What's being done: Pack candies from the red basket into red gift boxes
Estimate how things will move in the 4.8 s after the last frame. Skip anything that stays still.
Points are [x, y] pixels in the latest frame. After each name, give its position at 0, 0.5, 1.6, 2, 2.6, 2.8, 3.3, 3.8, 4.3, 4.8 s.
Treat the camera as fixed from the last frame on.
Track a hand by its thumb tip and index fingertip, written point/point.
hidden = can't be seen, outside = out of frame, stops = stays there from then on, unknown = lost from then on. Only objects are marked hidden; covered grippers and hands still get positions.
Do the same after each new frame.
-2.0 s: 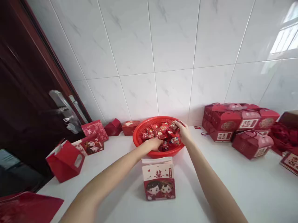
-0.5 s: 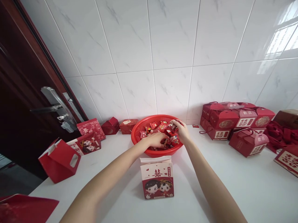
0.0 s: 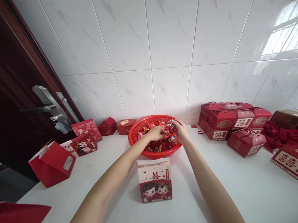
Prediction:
red and white gift box with cartoon couple: [155, 182] [155, 182] [157, 181] [166, 174] [170, 174] [171, 174] [169, 174] [167, 172] stops
handful of red wrapped candies: [171, 127] [170, 129] [180, 136] [177, 139] [175, 144] [169, 147] [171, 140] [166, 139] [168, 141] [161, 157]
left hand: [167, 137]/[164, 138] [158, 121]/[158, 125] [150, 161]/[151, 164] [155, 154]/[158, 154] [162, 172]/[163, 154] [161, 171]/[164, 158] [156, 166]/[167, 154] [157, 167]/[164, 152] [154, 163]/[164, 155] [155, 165]/[155, 162]
right hand: [171, 120]/[171, 121] [163, 127]/[167, 130] [166, 133]/[172, 135] [164, 138]/[172, 140] [169, 143]/[174, 144] [163, 151]/[165, 151] [161, 141]/[161, 139] [155, 143]/[155, 139] [156, 137]/[162, 143] [148, 161]/[151, 162]

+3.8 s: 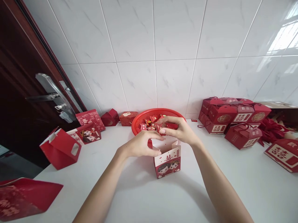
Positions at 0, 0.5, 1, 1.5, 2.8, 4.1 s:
red and white gift box with cartoon couple: [167, 160] [166, 161] [166, 162] [161, 152] [165, 145] [232, 137]
handful of red wrapped candies: [169, 128] [172, 129] [164, 143] hidden hidden hidden
left hand: [159, 153]/[166, 141] [156, 150]/[166, 143] [158, 151]/[158, 149] [155, 142]/[161, 138] [157, 128]/[157, 123] [162, 134]/[164, 134]
right hand: [159, 130]/[159, 127] [160, 125]/[165, 131] [152, 147]/[154, 148] [170, 130]/[171, 127] [176, 119]/[177, 129] [243, 129]/[245, 135]

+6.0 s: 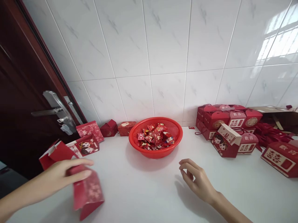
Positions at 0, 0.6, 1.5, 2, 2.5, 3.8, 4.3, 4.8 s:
red floral gift box with gold characters: [88, 191] [154, 172] [155, 166] [157, 167] stops
handful of red and yellow wrapped candies: hidden hidden hidden hidden [166, 126] [169, 122] stops
left hand: [99, 171]/[100, 166] [156, 140]/[153, 148] [152, 142]/[143, 152] [153, 149]/[156, 149] [154, 151]/[155, 148] [158, 148]/[160, 147] [155, 150]/[153, 149] [156, 147]/[158, 145]
right hand: [184, 170]/[180, 173] [165, 150]/[168, 159] [169, 127]/[170, 134] [160, 132]/[162, 134] [166, 125]/[167, 122] [169, 123]/[169, 121] stops

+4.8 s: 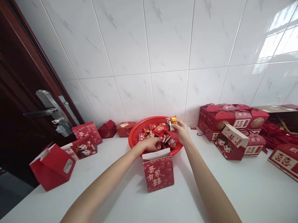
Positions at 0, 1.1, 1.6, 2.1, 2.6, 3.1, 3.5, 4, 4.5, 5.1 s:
small red wrapped candy: hidden hidden hidden hidden hidden [158, 131] [152, 135] [154, 132] [157, 134] [154, 135]
left hand: [157, 150]/[159, 147] [162, 130]/[166, 125] [160, 134]/[165, 119] [161, 142]/[167, 141] [168, 136]/[167, 135] [158, 130]/[161, 131] [152, 133]/[154, 132] [156, 134]/[156, 126] [156, 136]/[157, 125] [156, 142]/[155, 123]
right hand: [171, 124]/[173, 122] [167, 128]/[170, 126] [167, 127]/[170, 122] [170, 124]/[174, 121] [170, 125]/[173, 122] [170, 124]/[174, 121] [168, 123]/[170, 120] [162, 132]/[163, 128] [161, 132]/[163, 127] [162, 131]/[163, 125]

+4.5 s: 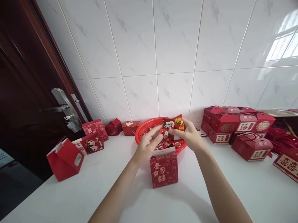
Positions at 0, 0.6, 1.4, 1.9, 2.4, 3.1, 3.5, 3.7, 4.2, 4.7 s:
red floral gift box with gold characters: [164, 169] [164, 169] [167, 169] stops
handful of red and yellow wrapped candies: [174, 125] [175, 126] [175, 132] [171, 139] [175, 136] [176, 135] [170, 150] [171, 151] [167, 157] hidden
left hand: [163, 134]/[163, 124] [163, 139]/[162, 122] [163, 156]/[167, 152] [164, 158]/[167, 154] [165, 162]/[169, 149] [165, 165]/[168, 149] [165, 166]/[172, 154] [166, 168]/[172, 151] [167, 171]/[170, 156] [164, 163]/[170, 149]
right hand: [168, 130]/[169, 125] [170, 129]/[170, 124] [171, 137]/[170, 130] [168, 145]/[168, 140] [171, 143]/[170, 137] [174, 139]/[173, 134] [171, 154]/[168, 153] [172, 155]/[172, 154] [172, 163]/[170, 162] [172, 150]/[169, 151]

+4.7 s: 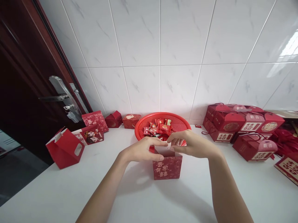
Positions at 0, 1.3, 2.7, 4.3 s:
red floral gift box with gold characters: [167, 165] [165, 151] hidden [235, 145]
plain red gift box with oval window: [65, 149] [65, 149] [65, 149] [126, 159]
left hand: [163, 159]/[170, 146] [161, 135]/[158, 134] [166, 144]/[170, 144] [122, 135]/[122, 138]
right hand: [171, 148]/[168, 148] [174, 129]/[177, 138] unknown

